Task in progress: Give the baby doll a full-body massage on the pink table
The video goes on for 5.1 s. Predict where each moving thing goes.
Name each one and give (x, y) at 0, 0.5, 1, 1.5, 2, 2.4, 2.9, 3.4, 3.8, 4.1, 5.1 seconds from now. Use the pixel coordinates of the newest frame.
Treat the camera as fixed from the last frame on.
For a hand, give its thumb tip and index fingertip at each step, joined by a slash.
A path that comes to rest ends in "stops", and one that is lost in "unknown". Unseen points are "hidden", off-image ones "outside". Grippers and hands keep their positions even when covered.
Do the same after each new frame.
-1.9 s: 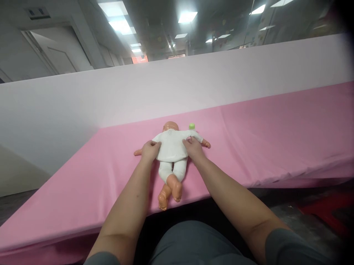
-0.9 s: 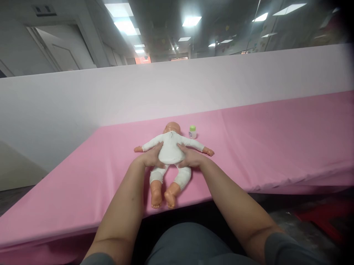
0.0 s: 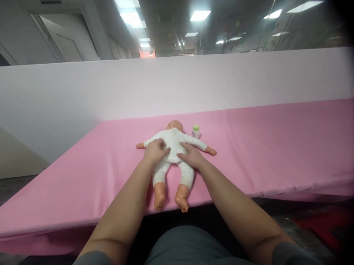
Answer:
left hand: (170, 148)/(165, 148) (166, 144)/(161, 138) (170, 151)/(164, 139) (170, 149)/(164, 139) (167, 154)/(167, 158) (170, 158)/(171, 162) (169, 155)/(167, 161) (168, 154)/(169, 158) (168, 153)/(168, 157) (166, 151)/(166, 149) (165, 150)/(166, 152)
right hand: (178, 154)/(180, 142) (178, 145)/(182, 136) (175, 150)/(174, 139) (176, 150)/(176, 141) (178, 155)/(179, 158) (179, 158)/(178, 161) (178, 156)/(178, 160) (177, 155)/(179, 159) (178, 153)/(183, 156) (180, 150)/(179, 149) (181, 146)/(179, 145)

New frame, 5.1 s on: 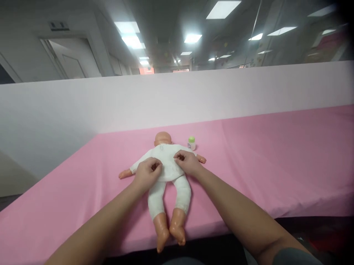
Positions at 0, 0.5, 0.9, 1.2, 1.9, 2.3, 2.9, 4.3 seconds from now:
baby doll in white outfit: (167, 163) (166, 162) (166, 163) (165, 163) (166, 163) (166, 170) stops
left hand: (159, 165)/(160, 166) (158, 169)/(157, 173) (164, 177)/(163, 182) (163, 171)/(163, 172) (161, 167)/(163, 164) (161, 168)/(162, 172) (162, 169)/(164, 163) (164, 171)/(163, 155)
right hand: (177, 159)/(175, 159) (175, 164)/(174, 166) (177, 175)/(172, 179) (175, 168)/(173, 171) (172, 164)/(170, 163) (172, 168)/(173, 173) (172, 165)/(170, 165) (169, 163)/(169, 154)

